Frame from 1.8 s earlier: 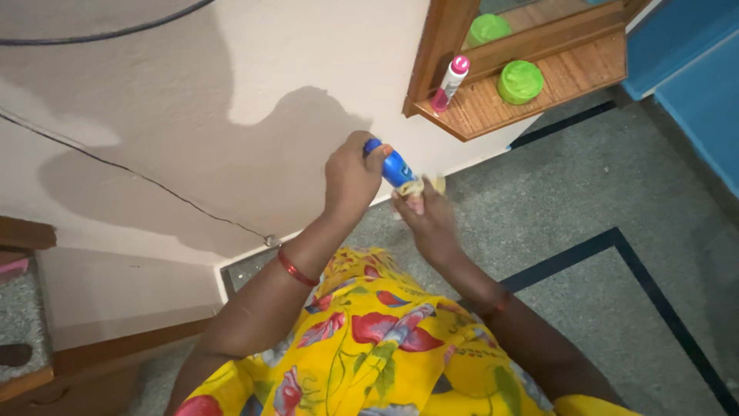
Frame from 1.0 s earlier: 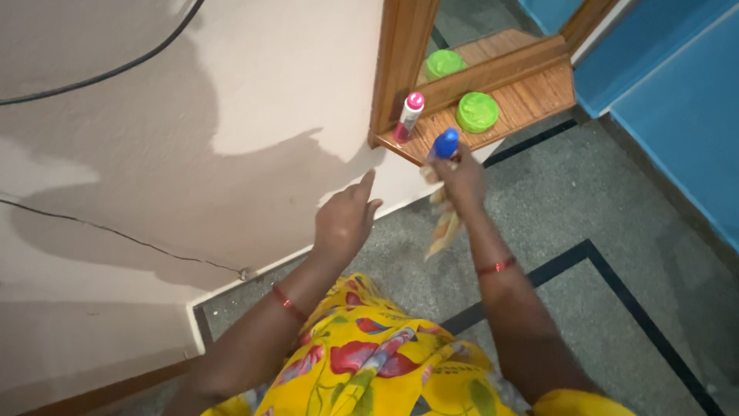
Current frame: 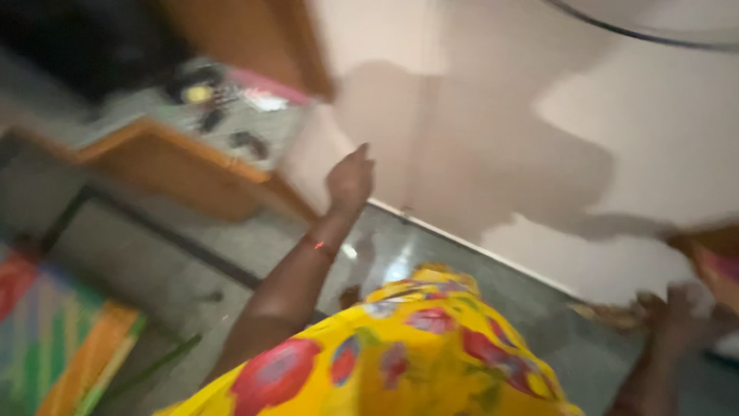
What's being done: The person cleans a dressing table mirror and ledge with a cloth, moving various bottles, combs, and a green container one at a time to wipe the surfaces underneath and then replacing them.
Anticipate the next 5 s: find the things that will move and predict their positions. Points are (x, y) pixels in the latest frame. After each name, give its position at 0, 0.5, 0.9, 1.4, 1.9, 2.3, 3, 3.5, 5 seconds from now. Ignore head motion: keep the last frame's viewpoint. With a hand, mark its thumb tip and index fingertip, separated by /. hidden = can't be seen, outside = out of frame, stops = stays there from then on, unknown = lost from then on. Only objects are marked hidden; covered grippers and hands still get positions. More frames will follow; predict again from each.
patterned cleaning cloth: (618, 313) (525, 246) (487, 221) (488, 274) (495, 280) (522, 318) (635, 337) (708, 353) (524, 242)
keys with brown oval fob: (249, 144) (278, 162) (377, 164) (481, 194) (544, 222) (582, 259) (715, 300) (719, 275) hidden
left hand: (369, 161)/(364, 144) (282, 146)/(272, 141) (382, 163)/(380, 164) (451, 174)/(450, 176) (504, 192)/(504, 194) (558, 221)/(557, 225) (600, 271)/(615, 262) (516, 235)/(525, 232) (254, 142)/(237, 124)
right hand: (688, 290)/(714, 292) (552, 225)/(587, 218) (496, 212)/(517, 193) (499, 247)/(496, 236) (507, 284)/(500, 256) (549, 271)/(530, 261) (695, 315)/(681, 308) (691, 276)/(699, 275) (587, 220)/(568, 220)

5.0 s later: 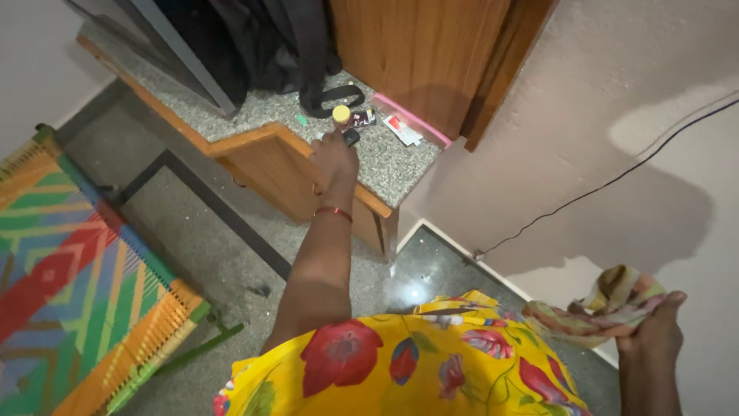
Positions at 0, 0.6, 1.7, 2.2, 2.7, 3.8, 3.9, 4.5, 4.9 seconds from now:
patterned cleaning cloth: (600, 306) (524, 244) (595, 390) outside (687, 410) (659, 375) (655, 370) (611, 330) (596, 311)
small black rectangular device: (349, 138) hidden outside outside outside hidden hidden hidden hidden
pink comb: (412, 120) (412, 120) (412, 120) (412, 120) (412, 120) (412, 120) (412, 120) (409, 126) (440, 137)
left hand: (350, 150)/(339, 131) (517, 256)/(517, 239) (644, 345)/(656, 336) (646, 257)/(684, 229) (574, 289)/(605, 263) (390, 141)/(381, 123) (391, 139)/(382, 111) (429, 157)/(433, 151) (444, 163)/(451, 152)
right hand: (681, 300)/(656, 294) (533, 260)/(545, 247) (656, 360)/(658, 350) outside outside unknown

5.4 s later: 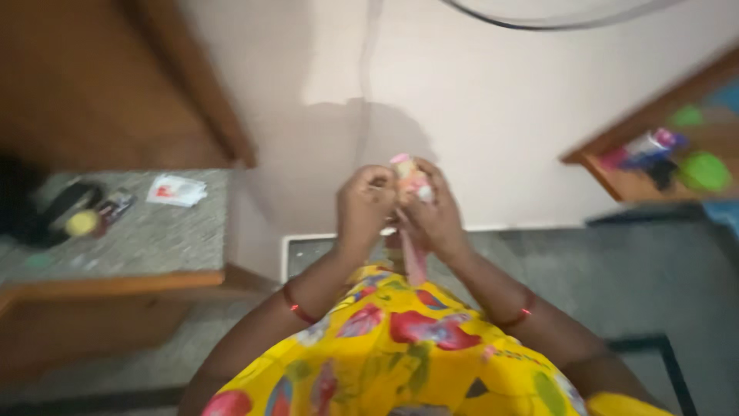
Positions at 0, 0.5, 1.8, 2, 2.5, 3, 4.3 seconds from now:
patterned cleaning cloth: (410, 185) (427, 281) (467, 243) (471, 274) (515, 283) outside (599, 265)
pink comb: (410, 231) (410, 218) (548, 182) (523, 170) (639, 207) (715, 132) (737, 114)
left hand: (388, 188)/(390, 181) (389, 155)/(396, 173) (472, 200)/(467, 200) (455, 189)/(453, 189) (505, 218)/(518, 202) (454, 77)/(481, 45) (497, 102)/(524, 89)
right hand: (410, 197)/(416, 165) (414, 270)/(412, 257) (476, 216)/(474, 211) (469, 243)/(468, 236) (555, 235)/(545, 235) (701, 172)/(698, 172) (663, 258)/(651, 252)

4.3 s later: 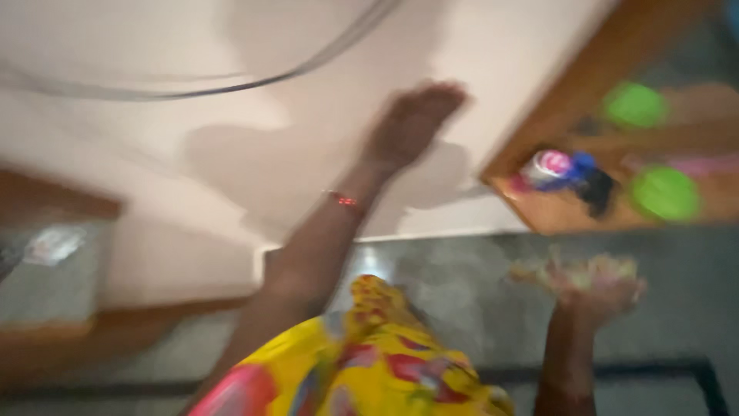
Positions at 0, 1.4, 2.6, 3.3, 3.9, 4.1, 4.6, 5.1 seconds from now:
patterned cleaning cloth: (572, 275) (381, 223) (410, 288) (432, 274) (590, 225) (581, 226) (484, 244) (434, 215)
white and pink cream sachet: (52, 244) (208, 225) (384, 267) (446, 221) (671, 148) stops
left hand: (429, 115)/(457, 97) (184, 223)/(194, 213) (386, 223)/(392, 220) (422, 204)/(418, 185) (324, 236)/(324, 215) (276, 237)/(273, 219) (152, 216)/(140, 209) (136, 219)/(142, 221)
right hand: (640, 269)/(630, 258) (409, 191)/(407, 182) (395, 240)/(393, 221) (454, 234)/(448, 230) (637, 171)/(625, 181) (601, 197)/(627, 182) (520, 203)/(506, 196) (466, 159)/(442, 164)

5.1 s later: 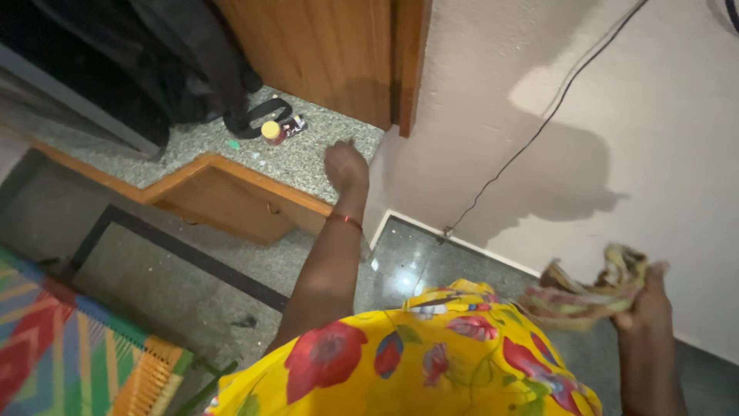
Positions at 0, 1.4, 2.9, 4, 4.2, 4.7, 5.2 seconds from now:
patterned cleaning cloth: (587, 291) (589, 314) outside (545, 283) (521, 269) (518, 265) (478, 239)
small dark printed sachet: (293, 125) (293, 125) (293, 125) (293, 125) (293, 125) (346, 164) (408, 212)
left hand: (352, 143)/(352, 147) (547, 272)/(592, 248) (536, 288)/(549, 237) (300, 144)/(291, 129) (292, 133)/(290, 117) (297, 123)/(294, 123) (432, 190)/(436, 189)
right hand: (662, 262)/(627, 253) (618, 294)/(621, 290) outside (590, 264)/(577, 259) (567, 248)/(548, 245) (574, 237)/(554, 229) (498, 225)/(518, 208)

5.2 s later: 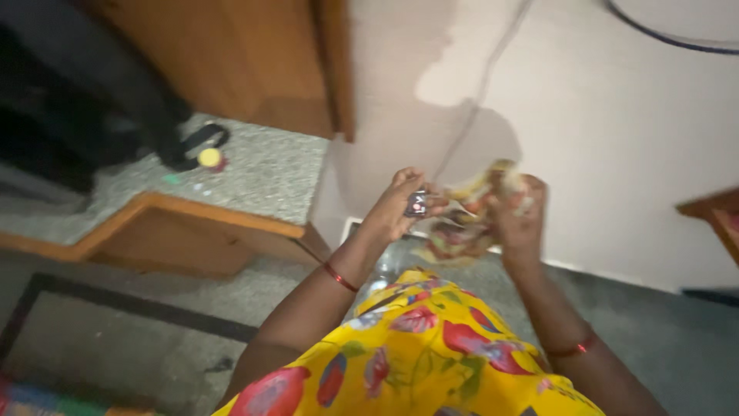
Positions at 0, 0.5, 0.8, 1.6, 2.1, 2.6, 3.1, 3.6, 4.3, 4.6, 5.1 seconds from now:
patterned cleaning cloth: (473, 217) (473, 219) (489, 236) (521, 228) (531, 264) (547, 299) (602, 304) (679, 317) (508, 280) (476, 261) (461, 260)
small dark printed sachet: (418, 203) (484, 205) (529, 206) (578, 217) (613, 226) (609, 240) (730, 290) outside hidden hidden hidden
small jar with yellow lid: (211, 159) (211, 159) (211, 159) (211, 159) (211, 159) (211, 159) (211, 159) (211, 159) (211, 159) (211, 159) (222, 148)
left hand: (418, 178)/(420, 176) (454, 172)/(500, 189) (489, 175)/(522, 193) (514, 195)/(533, 196) (535, 201)/(535, 204) (547, 217)/(545, 220) (488, 226)/(490, 226) (414, 226)/(414, 228) (276, 167)/(258, 161) (203, 147)/(169, 134) (272, 158)/(265, 149)
right hand: (491, 200)/(506, 180) (474, 253)/(474, 210) (486, 267)/(494, 226) (524, 250)/(542, 212) (549, 229)/(551, 205) (567, 249)/(563, 248) (688, 292)/(677, 287) outside (543, 258)/(526, 254) (512, 229)/(491, 224) (489, 228)/(478, 217)

